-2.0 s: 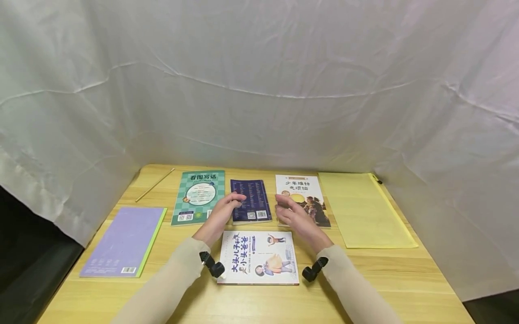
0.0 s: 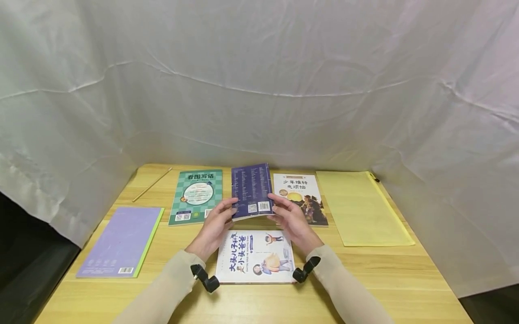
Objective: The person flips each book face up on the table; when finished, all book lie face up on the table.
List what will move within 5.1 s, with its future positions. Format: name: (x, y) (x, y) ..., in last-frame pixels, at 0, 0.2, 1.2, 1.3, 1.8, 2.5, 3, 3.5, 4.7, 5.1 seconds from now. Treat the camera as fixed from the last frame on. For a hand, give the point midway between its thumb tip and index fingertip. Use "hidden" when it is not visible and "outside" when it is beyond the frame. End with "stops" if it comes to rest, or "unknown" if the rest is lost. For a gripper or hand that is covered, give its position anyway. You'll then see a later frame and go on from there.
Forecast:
small dark blue book: (252, 191) (254, 191) (264, 201) (264, 203) (265, 206) (264, 204) (263, 200) (265, 197) (265, 202) (262, 205)
left hand: (238, 205) (239, 203) (240, 204) (239, 204) (237, 202) (236, 201) (232, 195) (233, 193) (238, 200) (237, 200)
right hand: (271, 202) (274, 202) (285, 199) (286, 199) (296, 198) (297, 196) (295, 196) (299, 196) (294, 202) (292, 203)

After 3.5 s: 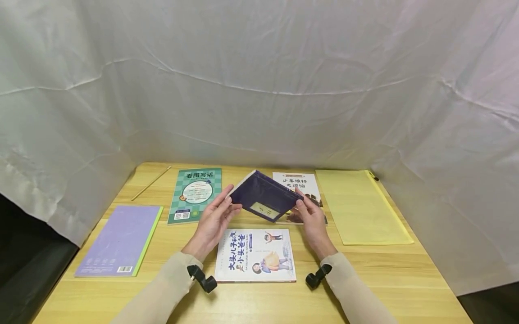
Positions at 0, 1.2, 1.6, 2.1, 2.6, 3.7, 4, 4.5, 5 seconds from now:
small dark blue book: (264, 196) (264, 201) (262, 204) (259, 206) (259, 209) (265, 214) (264, 212) (263, 209) (258, 199)
left hand: (232, 192) (237, 199) (236, 199) (233, 200) (235, 204) (246, 215) (247, 216) (247, 215) (239, 203)
right hand: (298, 194) (293, 201) (291, 202) (288, 205) (292, 202) (291, 202) (287, 206) (284, 206) (277, 202)

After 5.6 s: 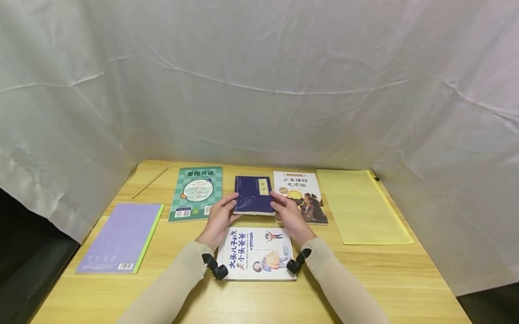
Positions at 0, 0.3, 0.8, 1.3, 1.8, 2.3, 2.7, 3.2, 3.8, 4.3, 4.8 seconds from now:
green checkered book: (197, 193) (197, 193) (197, 193) (197, 193) (197, 193) (198, 192) (198, 192) (200, 197) (204, 183) (220, 186) (229, 193)
left hand: (238, 197) (237, 197) (241, 196) (215, 194) (188, 197) (180, 198) (176, 198) (177, 200) (183, 199) (198, 198) (200, 201)
right hand: (271, 197) (270, 199) (266, 199) (246, 193) (223, 201) (219, 202) (226, 199) (215, 204) (224, 199) (240, 201) (253, 193)

